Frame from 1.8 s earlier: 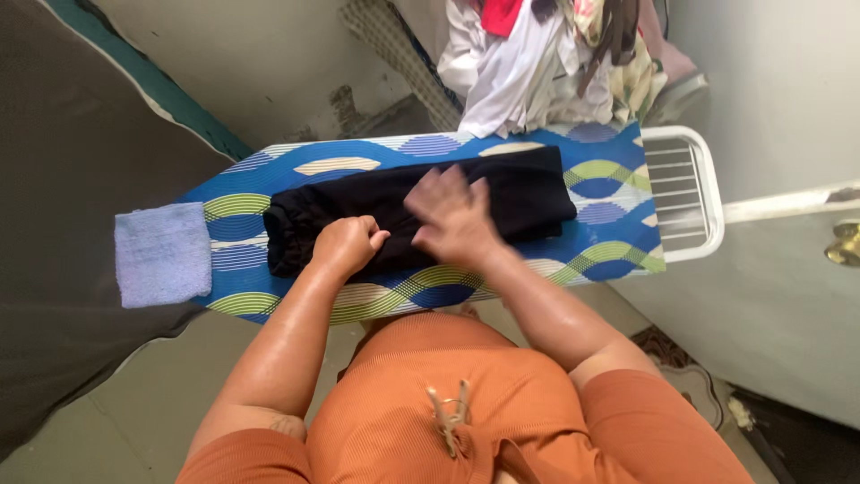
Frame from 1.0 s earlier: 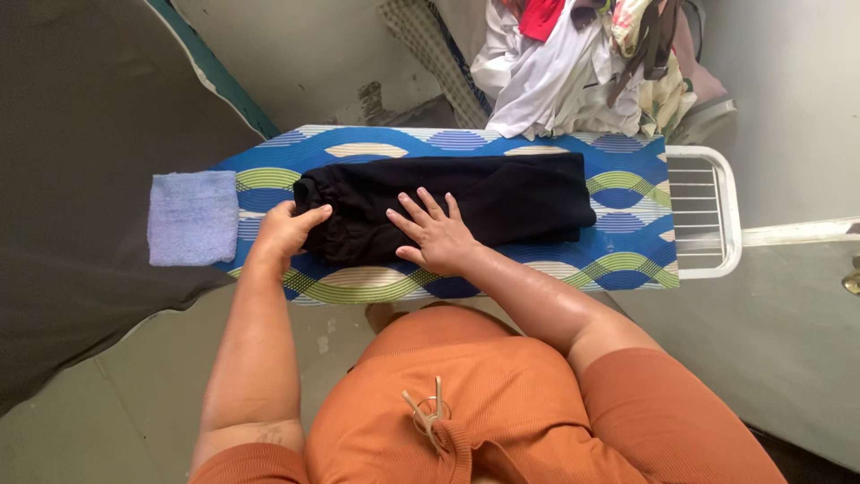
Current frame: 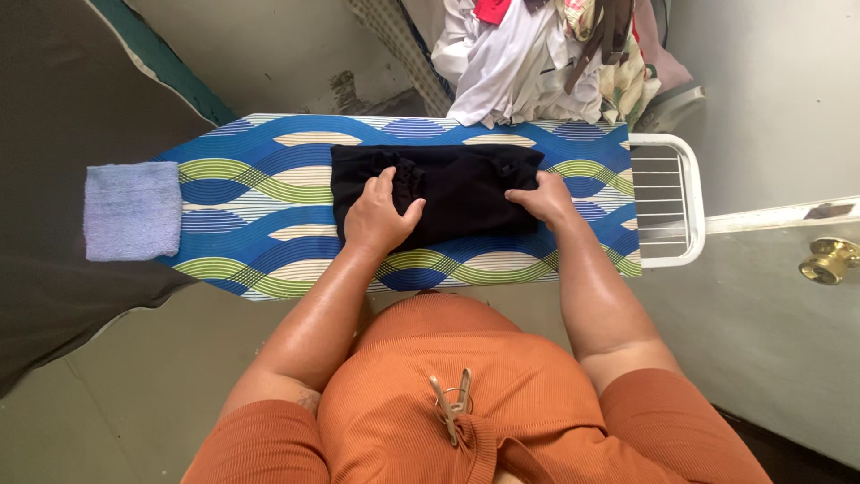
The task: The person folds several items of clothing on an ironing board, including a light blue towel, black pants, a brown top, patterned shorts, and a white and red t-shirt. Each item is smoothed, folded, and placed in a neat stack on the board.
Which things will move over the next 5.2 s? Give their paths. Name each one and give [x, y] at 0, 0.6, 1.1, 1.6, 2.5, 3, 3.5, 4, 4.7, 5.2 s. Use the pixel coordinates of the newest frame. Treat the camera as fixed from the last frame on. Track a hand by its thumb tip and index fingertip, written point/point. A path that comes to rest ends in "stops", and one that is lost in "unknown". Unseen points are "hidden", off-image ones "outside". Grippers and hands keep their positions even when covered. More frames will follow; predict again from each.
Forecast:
black pants: [441, 192] [414, 198] [391, 197] [380, 199] [358, 238] [364, 235] [396, 232] [389, 234] [406, 225] [419, 234]
left hand: [420, 205]/[390, 170] [420, 206]/[390, 173] [420, 217]/[391, 172] [391, 209]/[377, 180] [368, 235]/[365, 224] [354, 225]/[354, 218] [396, 234]/[385, 215] [413, 191]/[410, 192] [442, 260]/[452, 245] [404, 283]/[422, 249]
right hand: [509, 198]/[525, 186] [474, 200]/[487, 137] [460, 212]/[439, 208] [447, 231]/[415, 223] [391, 267]/[357, 252] [378, 234]/[389, 191] [429, 227]/[443, 203] [415, 232]/[419, 222] [475, 210]/[481, 211] [461, 211]/[494, 167]

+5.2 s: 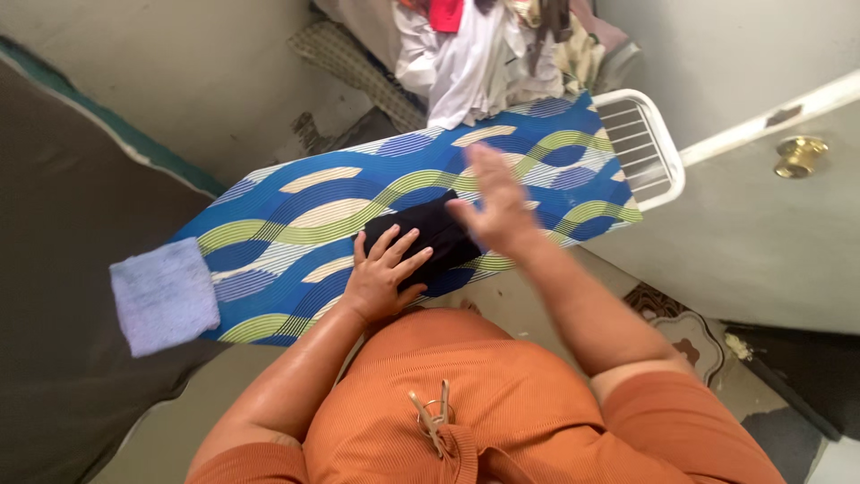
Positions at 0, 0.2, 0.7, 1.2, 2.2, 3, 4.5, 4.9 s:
black pants: [422, 239] [411, 240] [431, 231] [600, 140] [660, 114] stops
brown bra: [552, 20] [552, 20] [552, 20] [552, 20] [552, 20] outside [482, 233] [521, 205]
left hand: [422, 292]/[429, 254] [426, 287]/[427, 254] [419, 272]/[431, 227] [475, 216]/[457, 177] [489, 212]/[475, 177] [487, 220]/[471, 183] [374, 181]/[378, 171] [447, 256]/[430, 248]
right hand: [455, 207]/[473, 156] [418, 280]/[409, 220] [443, 259]/[430, 213] [617, 148]/[595, 155] [639, 85]/[643, 94] outside [524, 263]/[514, 241] [557, 186]/[541, 167]

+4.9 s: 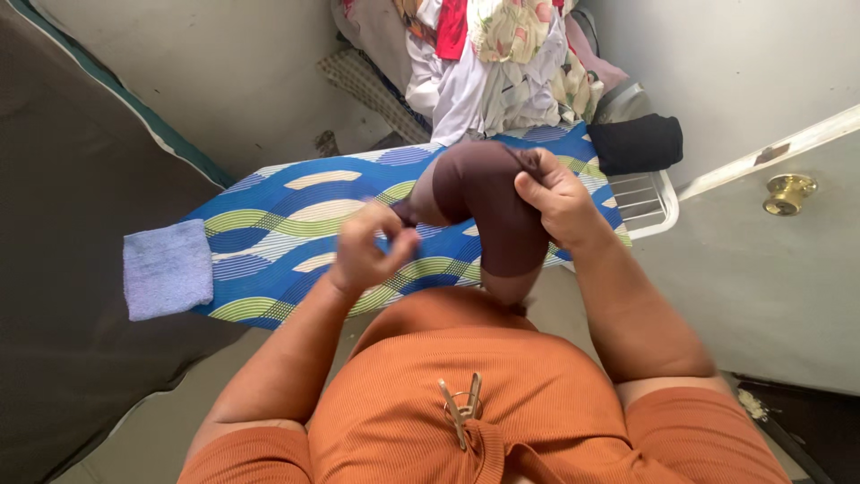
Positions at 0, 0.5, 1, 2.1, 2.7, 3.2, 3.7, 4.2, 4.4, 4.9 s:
brown bra: [494, 202] [455, 217] [466, 209] [469, 270] [492, 259] [415, 214] [444, 217] [468, 220] [445, 247] [427, 238]
left hand: [419, 236]/[404, 228] [428, 190]/[435, 164] [430, 184]/[445, 169] [467, 258]/[450, 248] [470, 285]/[482, 258] [403, 245]/[413, 211] [418, 226]/[455, 209] [421, 219]/[443, 201] [409, 264]/[427, 248] [416, 233]/[388, 218]
right hand: [518, 176]/[506, 160] [482, 223]/[472, 186] [492, 236]/[519, 218] [469, 265]/[441, 236] [462, 212]/[454, 206] [486, 207]/[489, 197] [496, 214]/[467, 190] [497, 250]/[501, 229] [472, 292]/[468, 263] [442, 256]/[465, 228]

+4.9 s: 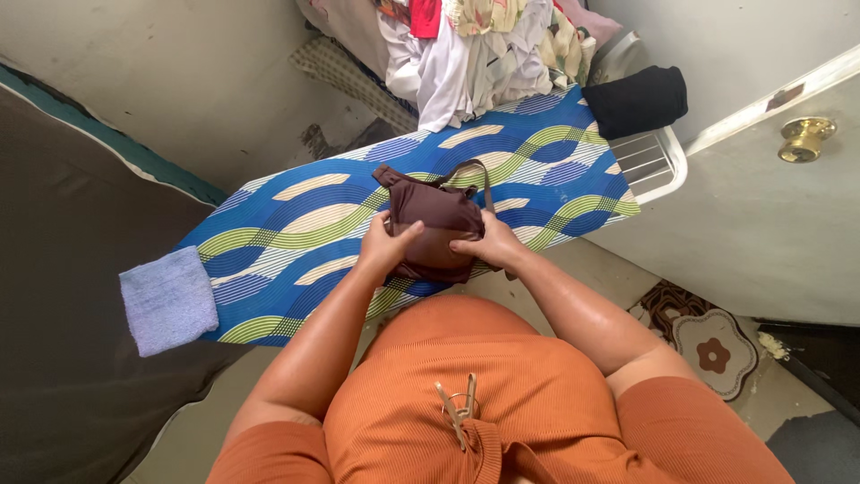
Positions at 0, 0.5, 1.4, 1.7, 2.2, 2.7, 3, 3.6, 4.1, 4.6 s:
brown bra: [435, 229] [462, 234] [669, 154] [664, 154] [680, 162] stops
cream tulip-print shorts: [484, 16] [484, 16] [484, 16] [484, 16] [484, 16] outside [540, 10] [533, 169] [503, 203] [525, 124]
left hand: [423, 225]/[393, 211] [461, 241]/[471, 235] [495, 223]/[482, 189] [496, 221]/[483, 188] [497, 223]/[486, 191] [501, 222]/[489, 193] [491, 223]/[482, 203] [514, 194]/[539, 147] [435, 144]/[441, 124] [431, 209]/[427, 181]
right hand: [452, 245]/[473, 212] [480, 231]/[478, 198] [705, 145]/[690, 154] [681, 144]/[704, 153] [592, 104]/[597, 80] [499, 46]/[504, 17] [552, 126]/[582, 80] [545, 224]/[535, 207] [605, 178]/[589, 174] [591, 64]/[576, 70]

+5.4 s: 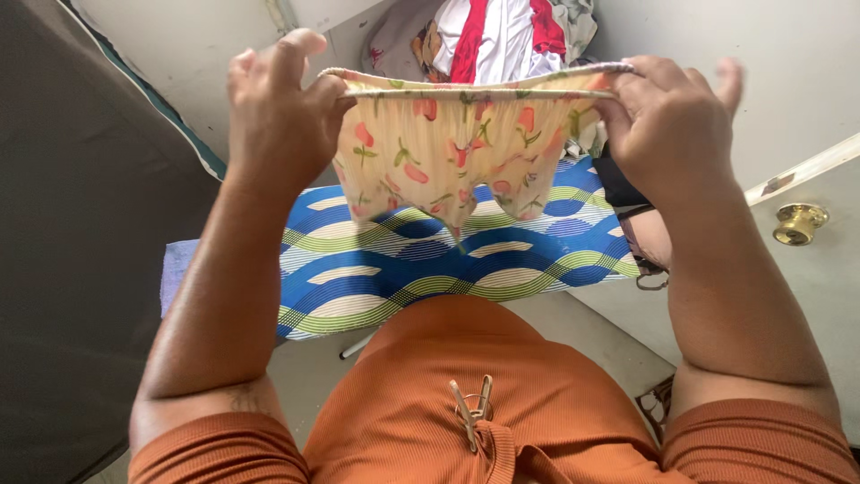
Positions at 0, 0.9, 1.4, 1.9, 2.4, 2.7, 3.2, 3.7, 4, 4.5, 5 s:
cream tulip-print shorts: [460, 148] [470, 211] [476, 164] [483, 194] [486, 156] [485, 183] [455, 165] [441, 225] [432, 229] [434, 223] [436, 215]
left hand: [348, 97]/[334, 97] [352, 126]/[348, 119] [526, 118]/[548, 98] [511, 97]/[509, 60] [521, 96]/[547, 47] [523, 115]/[548, 51] [391, 57]/[403, 33] [341, 264]/[352, 260] [349, 295]/[350, 276] [363, 286]/[362, 281] [417, 256]/[400, 214]
right hand: [611, 107]/[619, 95] [610, 132]/[593, 129] [492, 130]/[489, 116] [550, 112]/[547, 97] [522, 176]/[528, 166] [489, 198]/[492, 174] [521, 199]/[530, 186] [534, 264]/[529, 260] [530, 288]/[535, 279] [531, 277]/[529, 269] [409, 247]/[408, 211]

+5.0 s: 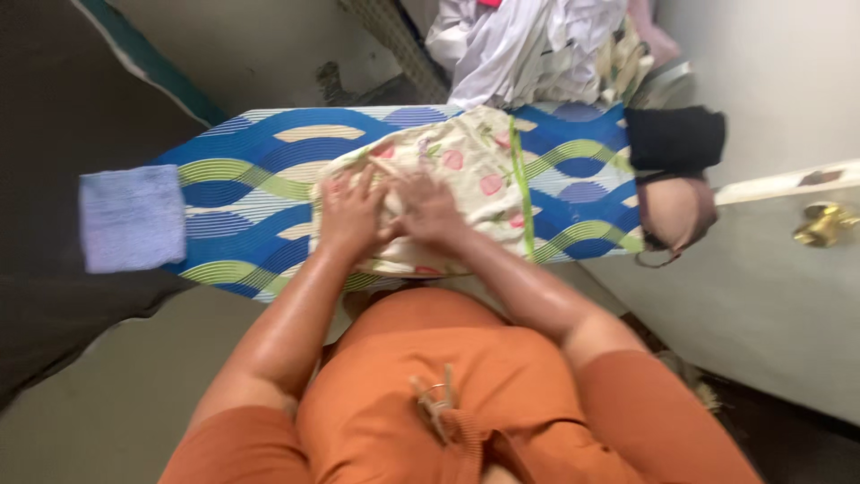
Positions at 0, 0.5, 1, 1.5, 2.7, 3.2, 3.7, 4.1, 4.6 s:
cream tulip-print shorts: [430, 195] [427, 203] [428, 209] [425, 231] [417, 236] [389, 236] [366, 229] [369, 230] [375, 230]
left hand: [404, 233]/[387, 181] [402, 247]/[376, 178] [398, 235]/[368, 183] [339, 193]/[346, 173] [441, 270]/[429, 214] [309, 215]/[310, 210] [336, 240]/[304, 209] [326, 249]/[310, 218] [380, 261]/[363, 209]
right hand: [395, 223]/[396, 179] [495, 142]/[504, 123] [492, 139]/[500, 118] [504, 229]/[507, 217] [499, 232]/[526, 220] [430, 212]/[437, 175] [389, 222]/[378, 203] [385, 286]/[382, 218] [384, 270]/[389, 212]

